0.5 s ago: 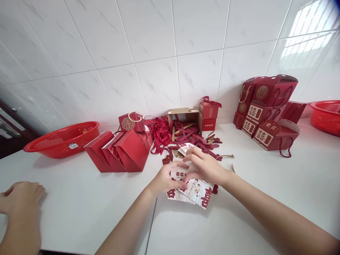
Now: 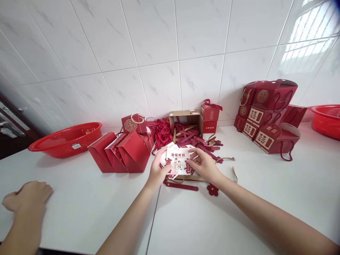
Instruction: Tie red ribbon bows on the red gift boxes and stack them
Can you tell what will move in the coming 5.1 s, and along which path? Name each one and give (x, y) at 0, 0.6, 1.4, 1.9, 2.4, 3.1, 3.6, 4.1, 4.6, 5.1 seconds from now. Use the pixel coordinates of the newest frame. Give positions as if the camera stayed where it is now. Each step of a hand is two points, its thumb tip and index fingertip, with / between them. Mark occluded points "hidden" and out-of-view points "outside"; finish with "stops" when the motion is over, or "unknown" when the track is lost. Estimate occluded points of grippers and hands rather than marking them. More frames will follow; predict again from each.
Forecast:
stack of white and red printed cards: (177, 160) (167, 160) (162, 159) (162, 158) (162, 159) (161, 157) (169, 158) (181, 160) (181, 162) (180, 165)
white and red printed card: hidden (183, 170) (183, 170) (181, 164) (184, 168) (191, 153) (193, 142) hidden hidden hidden
left hand: (172, 164)/(168, 148) (160, 158)/(163, 154) (162, 155)/(159, 148) (159, 154)/(157, 149) (160, 154)/(158, 149) (160, 155)/(151, 142) (167, 157)/(161, 148) unknown
right hand: (188, 160)/(189, 154) (193, 158)/(190, 154) (185, 172)/(176, 162) (191, 166)/(187, 165) (187, 176)/(195, 166) (201, 157)/(195, 144) (202, 144)/(202, 135) (192, 161)/(188, 149) (187, 166)/(181, 151) (182, 171)/(175, 156)

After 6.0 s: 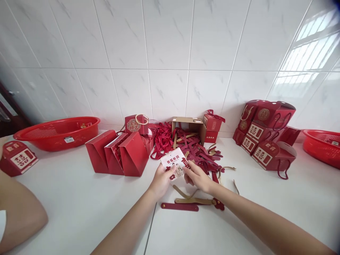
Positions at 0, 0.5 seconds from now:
left hand: (178, 165)/(176, 158) (163, 159)/(162, 155)

